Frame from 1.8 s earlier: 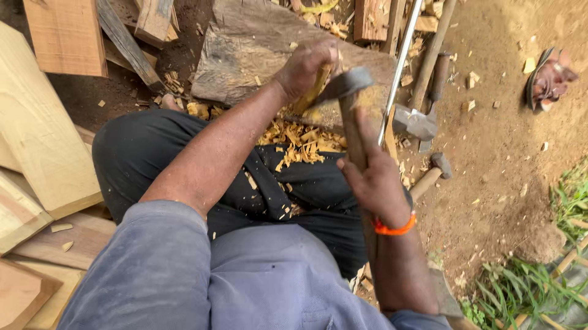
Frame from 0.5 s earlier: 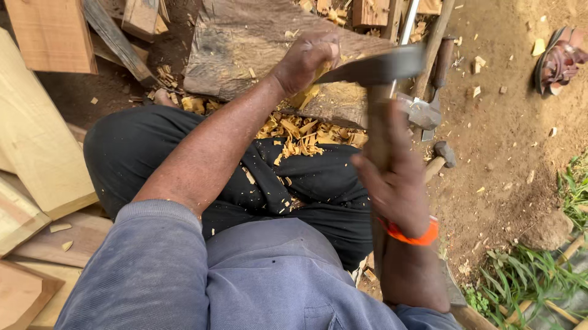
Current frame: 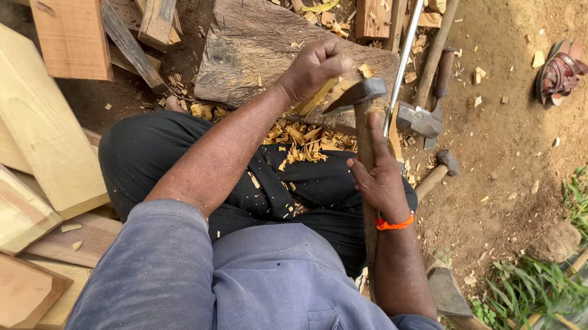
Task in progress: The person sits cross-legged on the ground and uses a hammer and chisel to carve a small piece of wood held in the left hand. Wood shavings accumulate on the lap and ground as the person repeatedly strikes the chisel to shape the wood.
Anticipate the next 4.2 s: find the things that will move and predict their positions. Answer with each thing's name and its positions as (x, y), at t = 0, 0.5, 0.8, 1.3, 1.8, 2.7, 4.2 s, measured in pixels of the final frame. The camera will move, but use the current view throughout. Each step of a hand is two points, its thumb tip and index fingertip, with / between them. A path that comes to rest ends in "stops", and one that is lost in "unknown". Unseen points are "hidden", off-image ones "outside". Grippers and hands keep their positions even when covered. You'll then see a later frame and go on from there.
wooden-handled adze: (363, 114) (415, 108) (368, 108) (376, 102) (391, 103) (389, 107) (364, 124)
left hand: (341, 62)/(329, 70) (333, 60)/(324, 70) (333, 62)/(323, 72) (330, 57)/(324, 67) (329, 58)/(326, 70) (328, 58)/(324, 69) (331, 45)/(314, 58)
right hand: (351, 163)/(374, 114) (379, 161)/(430, 104) (357, 166)/(386, 112) (356, 157)/(389, 100) (368, 162)/(410, 109) (369, 161)/(408, 106) (355, 171)/(377, 123)

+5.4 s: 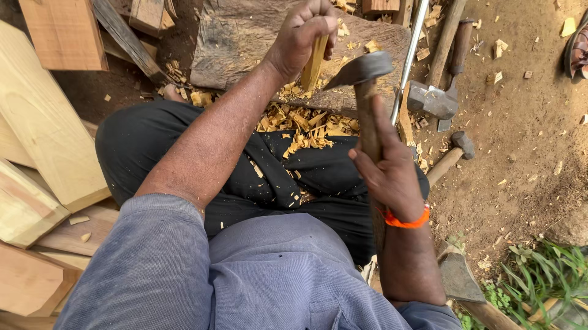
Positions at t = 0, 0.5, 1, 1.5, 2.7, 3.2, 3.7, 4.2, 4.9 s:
wooden-handled adze: (366, 99) (372, 81) (396, 94) (378, 103) (349, 103) (355, 95) (393, 77) (418, 92) (379, 83)
small yellow wooden peg: (315, 60) (312, 66) (313, 66) (312, 65) (311, 68) (316, 70) (317, 76) stops
left hand: (332, 25)/(333, 31) (334, 30)/(334, 38) (332, 30)/(331, 37) (331, 25)/(332, 31) (327, 27)/(330, 35) (332, 26)/(333, 37) (338, 45)/(333, 47) (340, 47)/(333, 50) (340, 38)/(332, 40)
right hand: (354, 155)/(378, 97) (349, 143)/(387, 81) (364, 152)/(416, 89) (356, 155)/(390, 98) (343, 153)/(361, 99) (345, 149)/(368, 93) (370, 144)/(419, 77) (379, 142)/(439, 76) (352, 141)/(389, 78)

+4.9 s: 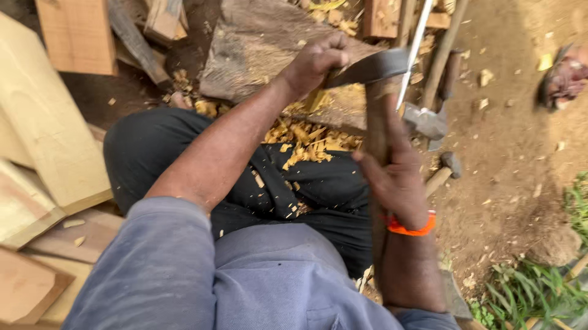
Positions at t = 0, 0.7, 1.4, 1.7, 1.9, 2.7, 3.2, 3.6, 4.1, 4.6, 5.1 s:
wooden-handled adze: (379, 99) (363, 124) (381, 103) (361, 116) (372, 102) (367, 100) (401, 99) (375, 101) (369, 109) (375, 105) (387, 110)
right hand: (352, 152)/(388, 94) (349, 175)/(378, 123) (358, 157)/(399, 102) (343, 165)/(373, 111) (351, 158)/(383, 107) (356, 149)/(391, 92) (372, 150)/(419, 91) (357, 151)/(387, 93) (348, 164)/(377, 110) (357, 161)/(390, 109) (360, 159)/(401, 106)

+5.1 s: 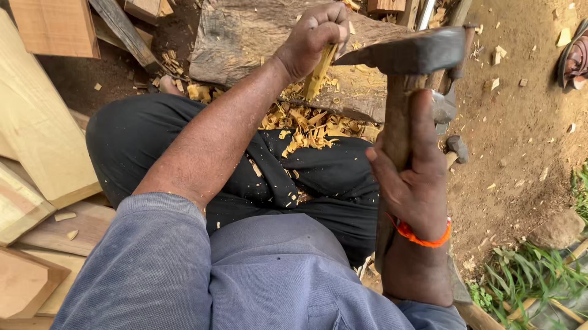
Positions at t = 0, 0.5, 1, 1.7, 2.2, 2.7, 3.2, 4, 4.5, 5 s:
wooden-handled adze: (400, 95) (373, 103) (350, 95) (365, 100) (391, 92) (408, 85) (402, 98) (352, 102) (445, 101) (440, 98)
small yellow wooden peg: (320, 71) (319, 65) (317, 62) (316, 59) (328, 62) (322, 62) (323, 64) (322, 61) (324, 69) (324, 71)
left hand: (338, 29)/(336, 36) (336, 25)/(335, 32) (338, 20)/(333, 29) (330, 11)/(334, 21) (349, 25)/(345, 31) (343, 27)/(341, 33) (346, 28)/(343, 35) (335, 20)/(337, 29) (342, 34)/(342, 48) (344, 37)/(342, 46)
right hand: (367, 148)/(416, 91) (355, 155)/(383, 99) (343, 154)/(364, 94) (351, 153)/(377, 97) (363, 150)/(405, 92) (374, 145)/(430, 84) (374, 153)/(419, 96) (341, 153)/(365, 100) (398, 161)/(473, 103) (385, 151)/(463, 81)

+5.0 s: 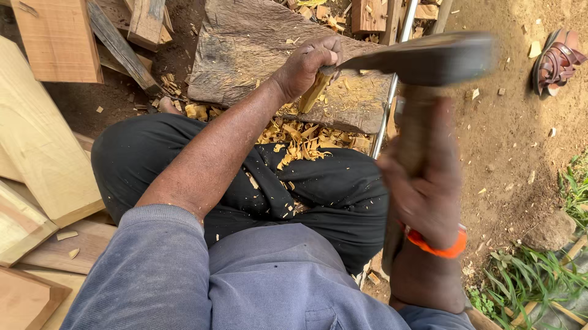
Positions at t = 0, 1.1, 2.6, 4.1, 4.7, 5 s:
wooden-handled adze: (419, 108) (367, 97) (362, 117) (380, 116) (345, 106) (374, 113)
small yellow wooden peg: (315, 89) (312, 87) (304, 74) (304, 90) stops
left hand: (332, 58)/(331, 67) (328, 49)/(326, 55) (315, 37)/(315, 39) (322, 59)/(315, 68) (329, 58)/(315, 63) (328, 60)/(317, 65)
right hand: (374, 159)/(436, 93) (350, 148)/(379, 89) (345, 162)/(368, 112) (355, 166)/(397, 112) (340, 156)/(361, 98) (353, 159)/(382, 101)

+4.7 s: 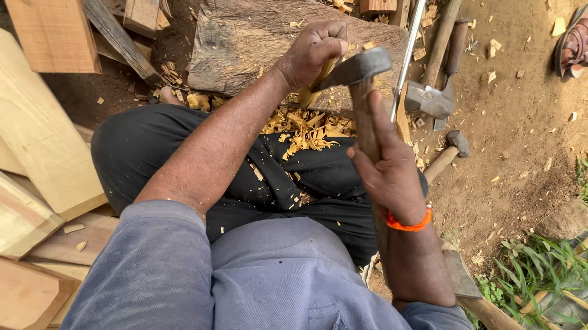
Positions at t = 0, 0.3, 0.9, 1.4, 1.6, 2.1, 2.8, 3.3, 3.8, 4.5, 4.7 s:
wooden-handled adze: (362, 97) (394, 105) (387, 114) (383, 108) (388, 107) (373, 105) (403, 111) (373, 104) (370, 94) (398, 88) (397, 98)
small yellow wooden peg: (317, 80) (319, 83) (375, 23) (361, 36) (332, 41) (321, 70) (319, 73) (319, 74) (320, 79) stops
left hand: (345, 45)/(330, 50) (344, 47)/(332, 53) (351, 28)/outside (346, 61)/(366, 12) (349, 37)/outside (340, 24)/(339, 43) (343, 32)/(337, 40) (342, 34)/(336, 42) (345, 32)/(338, 43) (341, 36)/(338, 44) (340, 39)/(338, 46)
right hand: (355, 150)/(380, 89) (368, 155)/(403, 92) (371, 157)/(403, 108) (365, 154)/(398, 104) (368, 154)/(400, 104) (362, 153)/(388, 100) (367, 156)/(422, 98) (355, 155)/(388, 94) (355, 147)/(385, 88) (375, 145)/(420, 81) (369, 150)/(412, 94)

